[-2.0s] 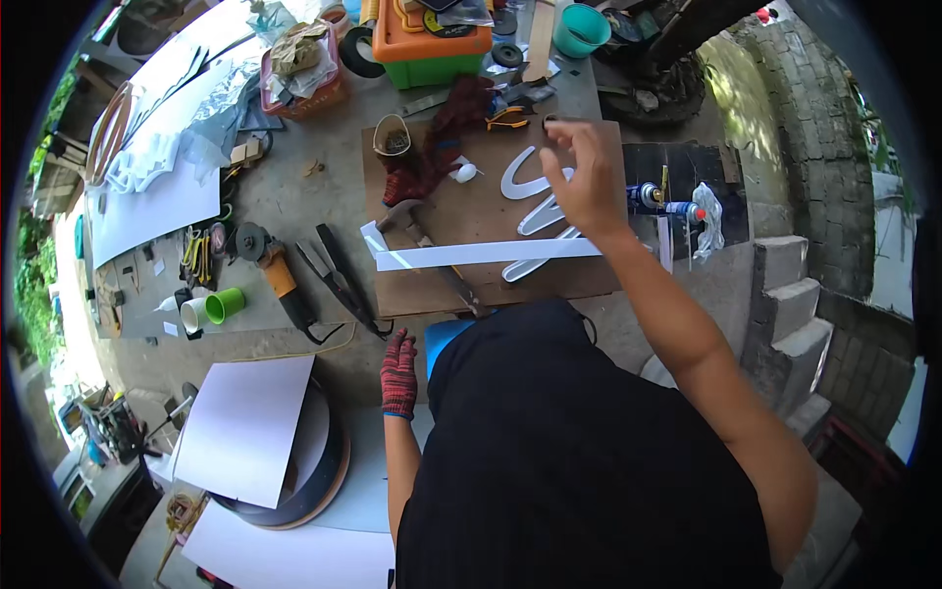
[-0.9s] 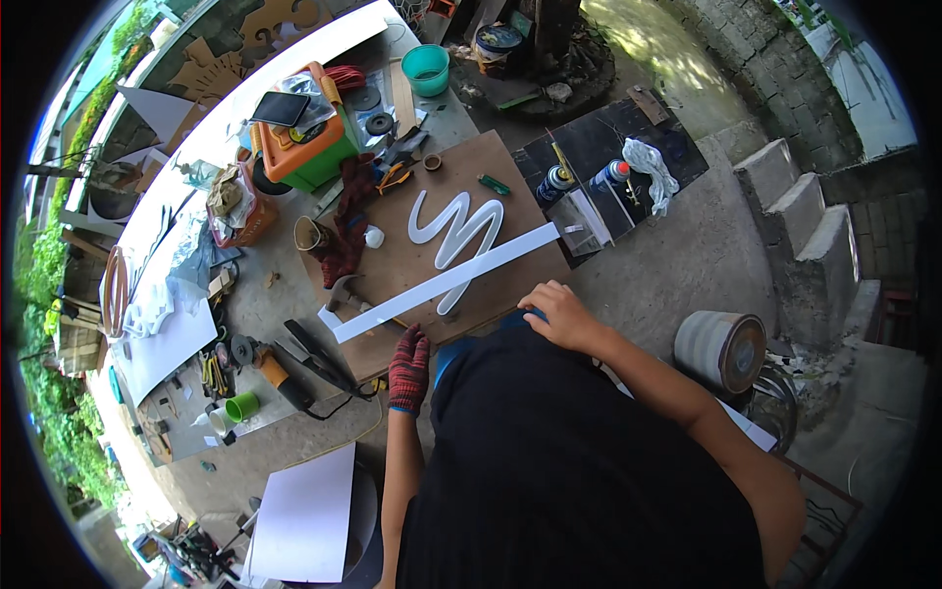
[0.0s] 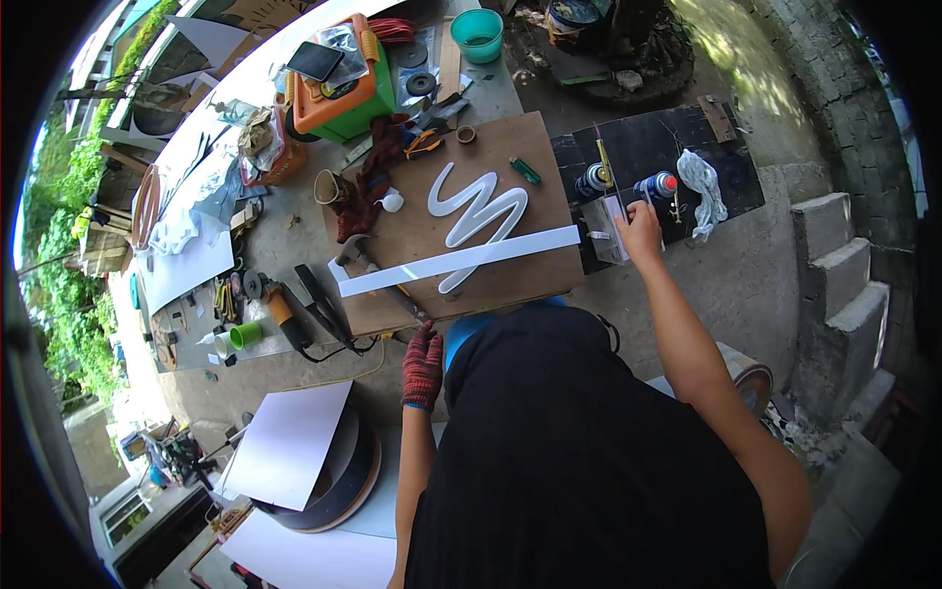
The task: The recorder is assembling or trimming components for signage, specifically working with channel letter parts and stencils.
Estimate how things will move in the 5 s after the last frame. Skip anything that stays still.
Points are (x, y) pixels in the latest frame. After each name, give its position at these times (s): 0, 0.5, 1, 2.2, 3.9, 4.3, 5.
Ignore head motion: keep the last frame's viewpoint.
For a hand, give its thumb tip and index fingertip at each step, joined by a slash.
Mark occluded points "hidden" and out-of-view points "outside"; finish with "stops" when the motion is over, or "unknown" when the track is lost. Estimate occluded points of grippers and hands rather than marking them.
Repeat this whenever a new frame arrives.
long white plastic strip: (461, 259) (448, 264) (460, 264) (421, 364) (231, 436) (207, 424) (186, 378)
left hand: (437, 338)/(428, 323) (441, 327)/(428, 309) (443, 279)/(438, 252) (412, 403)/(406, 389) (219, 458)/(216, 454) (189, 432)/(187, 427) (168, 389)/(167, 382)
right hand: (617, 216)/(630, 209) (548, 265)/(542, 235) (558, 238)/(543, 222) (434, 261)/(407, 244) (212, 381)/(209, 379) (207, 345)/(208, 341) (218, 312)/(217, 306)

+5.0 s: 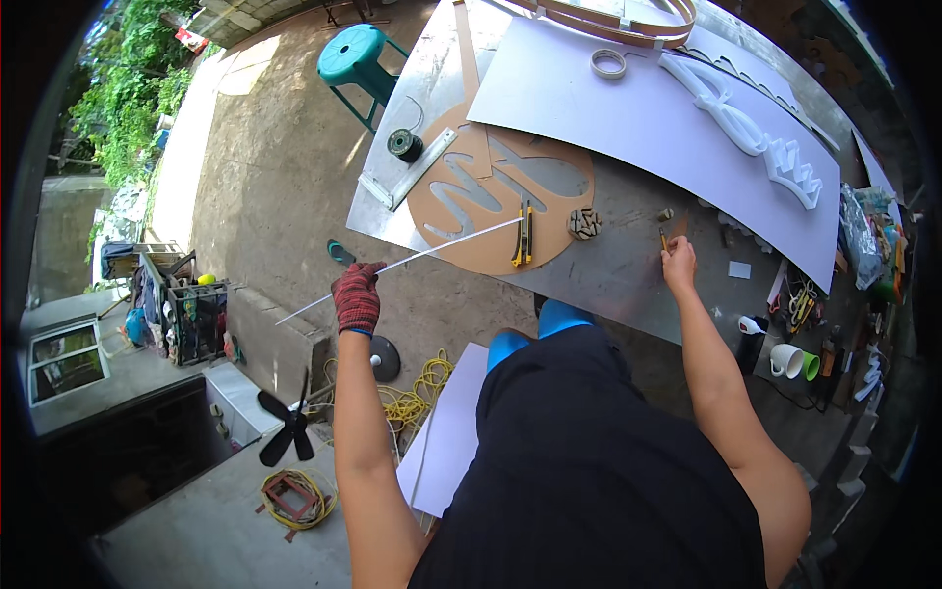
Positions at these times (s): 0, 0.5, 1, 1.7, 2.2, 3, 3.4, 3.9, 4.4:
long white plastic strip: (391, 267) (373, 218) (382, 192) stops
yellow pencil: (664, 241) (654, 243) (525, 199) (458, 189) (434, 179) (432, 181) (432, 182) (437, 183) (459, 186)
left hand: (370, 279)/(381, 265) (351, 224)/(366, 214) (361, 193)/(377, 188) stops
right hand: (662, 253)/(671, 245) (656, 258)/(660, 256) (537, 221)/(539, 220) (464, 202)/(468, 202) (436, 189)/(440, 188) (432, 188)/(435, 187) (433, 189)/(435, 187) (435, 189)/(437, 186) (452, 191)/(454, 191)

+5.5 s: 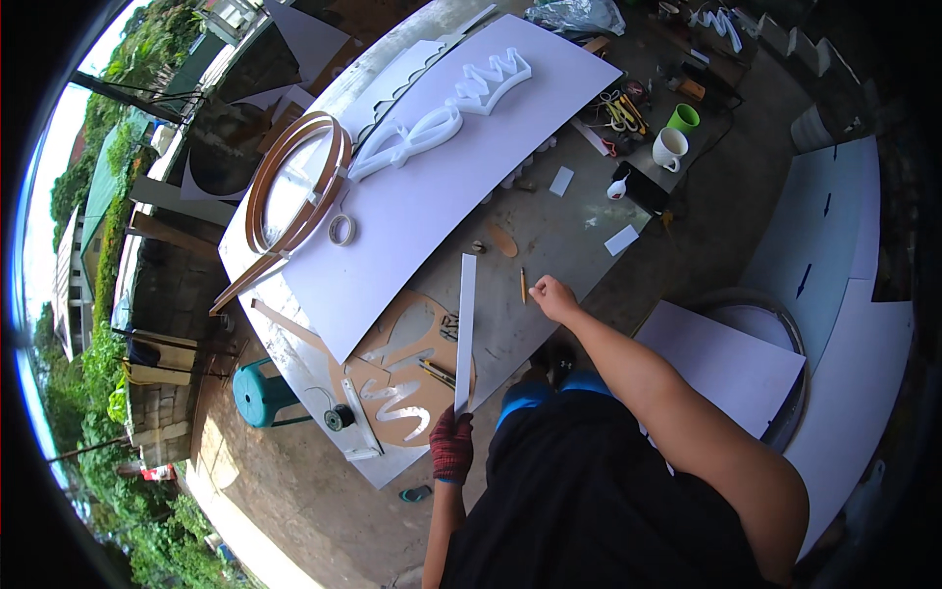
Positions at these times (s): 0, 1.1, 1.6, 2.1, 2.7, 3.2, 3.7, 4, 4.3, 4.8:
long white plastic strip: (462, 386) (722, 215) (759, 192) (761, 129) (794, 69) (771, 38) (749, 21) (740, 39) (751, 54) (775, 73)
left hand: (466, 417)/(460, 405) (715, 223)/(717, 209) (757, 196)/(753, 191) (765, 135)/(757, 130) (795, 83)/(785, 73) (774, 39)/(757, 38) (746, 24)/(734, 26) (746, 36)/(733, 37) (766, 54)/(753, 56) (788, 73)/(777, 79)
right hand: (530, 291)/(539, 291) (735, 325)/(733, 324) (754, 293)/(750, 294) (815, 221)/(813, 220) (803, 75)/(799, 64) (776, 41)/(771, 28) (763, 25)/(755, 12) (752, 11)/(747, 6) (746, 32)/(742, 30) (740, 29)/(735, 28)

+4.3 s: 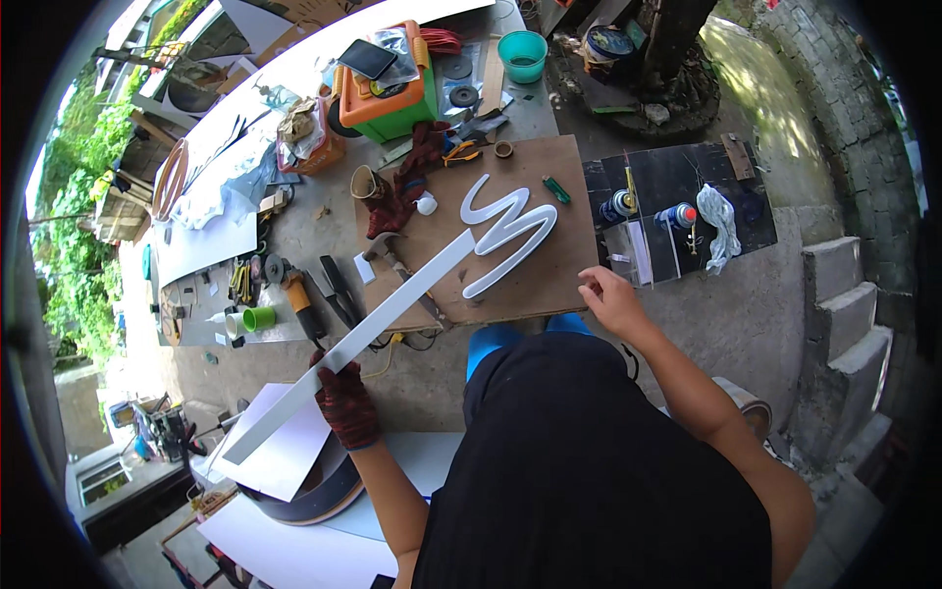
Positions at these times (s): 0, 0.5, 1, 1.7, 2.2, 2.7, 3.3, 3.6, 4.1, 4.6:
long white plastic strip: (350, 346) (371, 394) (354, 396) (277, 431) (289, 427) (275, 399) (261, 434) (244, 425) (253, 376) (286, 352)
black hair straightener: (339, 293) (339, 293) (339, 293) (339, 293) (339, 293) (339, 293) (343, 284) (319, 316) (339, 380) (386, 387)
left hand: (320, 373)/(318, 353) (347, 418)/(342, 400) (334, 416)/(330, 402) (263, 462)/(260, 448) (266, 471)/(264, 458) (251, 430)/(248, 418) (246, 461)/(246, 450) (228, 445)/(230, 436) (218, 391)/(221, 378) (232, 358)/(237, 342)
right hand: (586, 286)/(587, 274) (577, 271)/(575, 262) (567, 300)/(565, 292) (406, 342)/(405, 327) (367, 326)/(378, 305) (370, 328)/(381, 307) (372, 306)/(387, 282) (370, 333)/(370, 299) (420, 391)/(404, 348) (468, 398)/(454, 354)

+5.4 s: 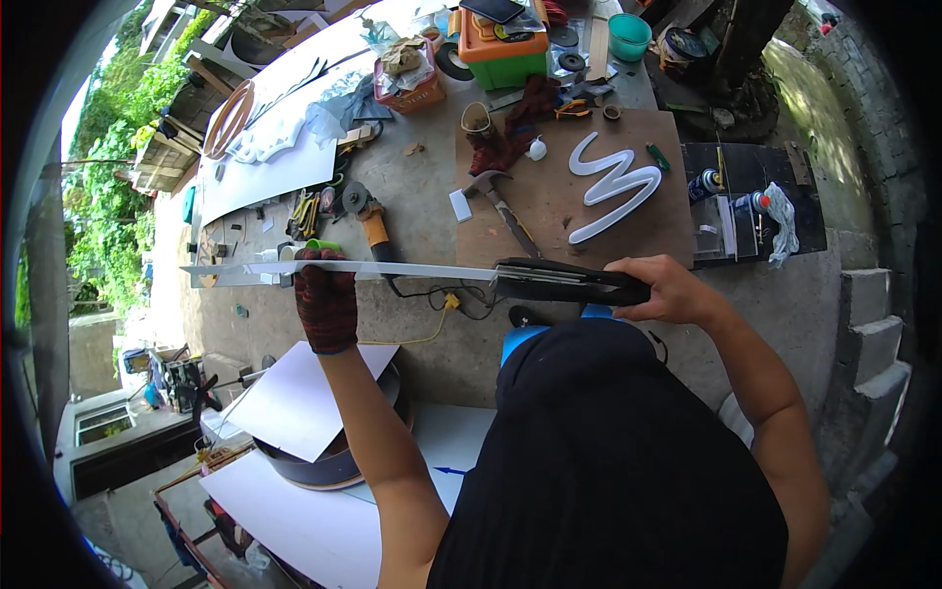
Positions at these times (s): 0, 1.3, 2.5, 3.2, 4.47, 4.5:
long white plastic strip: (375, 268) (362, 259) (359, 294) (373, 263) (380, 268) (382, 268)
black hair straightener: (571, 281) (565, 288) (560, 315) (570, 308) (506, 319) (508, 320)
left hand: (315, 263)/(317, 250) (295, 255)/(308, 236) (301, 289)/(327, 266) (353, 265)/(358, 236) (386, 278)/(390, 262) (387, 277)/(391, 262)
right hand: (619, 319)/(607, 276) (614, 326)/(601, 286) (604, 343)/(602, 303) (613, 347)/(604, 312) (559, 349)/(567, 318) (559, 349)/(568, 318)

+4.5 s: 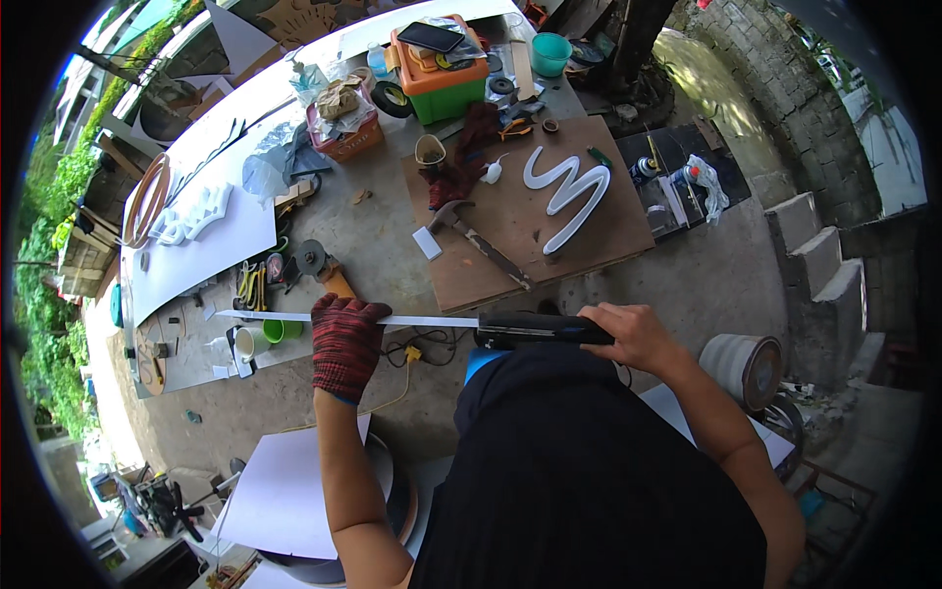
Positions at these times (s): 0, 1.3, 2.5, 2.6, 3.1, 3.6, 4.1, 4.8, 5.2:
long white plastic strip: (380, 320) (457, 345) (453, 332) (456, 337) (464, 340) (455, 343) (455, 347) (451, 349) (447, 352)
black hair straightener: (545, 330) (604, 322) (610, 313) (610, 315) (607, 317) (603, 321) stops
left hand: (381, 330)/(382, 313) (448, 356)/(449, 338) (465, 355)/(453, 331) (458, 348)/(451, 318) (444, 341)/(444, 312) (435, 345)/(438, 317) (437, 349)/(439, 321) stops
right hand: (586, 346)/(587, 314) (638, 334)/(634, 305) (644, 323)/(642, 296) (644, 324)/(642, 297) (643, 329)/(639, 301) (639, 333)/(636, 304) stops

